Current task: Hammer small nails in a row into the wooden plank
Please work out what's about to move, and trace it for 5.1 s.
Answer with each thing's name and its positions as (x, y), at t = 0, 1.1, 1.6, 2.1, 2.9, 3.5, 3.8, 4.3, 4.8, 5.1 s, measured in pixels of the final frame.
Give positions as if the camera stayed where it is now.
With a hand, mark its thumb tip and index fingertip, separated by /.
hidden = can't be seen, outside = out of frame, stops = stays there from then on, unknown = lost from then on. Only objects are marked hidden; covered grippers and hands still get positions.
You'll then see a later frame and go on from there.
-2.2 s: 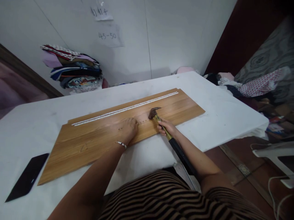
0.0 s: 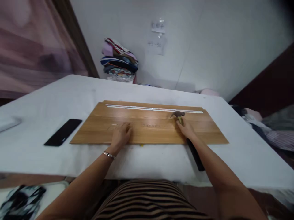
claw hammer with yellow and black handle: (188, 139) (189, 140) (188, 138) (187, 138) (186, 138) (186, 138) (187, 138) (184, 150) (181, 151) (180, 150)
small metal nail: (113, 125) (116, 121) (131, 116) (164, 121) (168, 121) (167, 123) hidden hidden hidden hidden
left hand: (129, 128)/(130, 125) (113, 124)/(113, 127) (127, 118)/(127, 122) (159, 122)/(161, 122) (160, 122)/(163, 123) (162, 124)/(164, 123) (159, 125)/(160, 122) (150, 132)/(150, 135) stops
right hand: (177, 124)/(177, 118) (180, 124)/(180, 119) (179, 124)/(179, 118) (178, 123)/(179, 118) (178, 123)/(178, 118) (178, 123)/(178, 118) (179, 123)/(179, 118) (174, 129)/(175, 129) (168, 129)/(171, 130) (168, 128)/(170, 128)

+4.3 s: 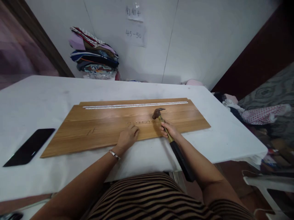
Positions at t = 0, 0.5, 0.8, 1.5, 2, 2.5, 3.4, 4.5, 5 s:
right hand: (160, 123)/(162, 123) (154, 124)/(158, 124) (154, 124)/(156, 123) stops

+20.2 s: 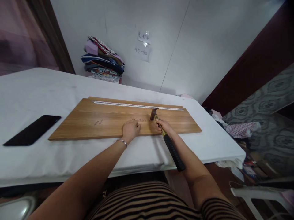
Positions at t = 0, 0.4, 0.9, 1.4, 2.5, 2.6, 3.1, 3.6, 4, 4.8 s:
claw hammer with yellow and black handle: (165, 135) (165, 135) (165, 135) (165, 135) (134, 128) (131, 129) (132, 134) stops
left hand: (138, 125)/(137, 127) (138, 125)/(137, 127) (138, 125)/(137, 128) (139, 125)/(137, 127) (151, 106)/(148, 110) (149, 108)/(147, 111) (151, 116)/(148, 118) (152, 118)/(149, 120) stops
right hand: (153, 119)/(157, 122) (153, 120)/(157, 122) (153, 120)/(157, 122) (153, 119)/(158, 122) (156, 112)/(154, 113) (165, 112)/(164, 111) (171, 118)/(172, 117) stops

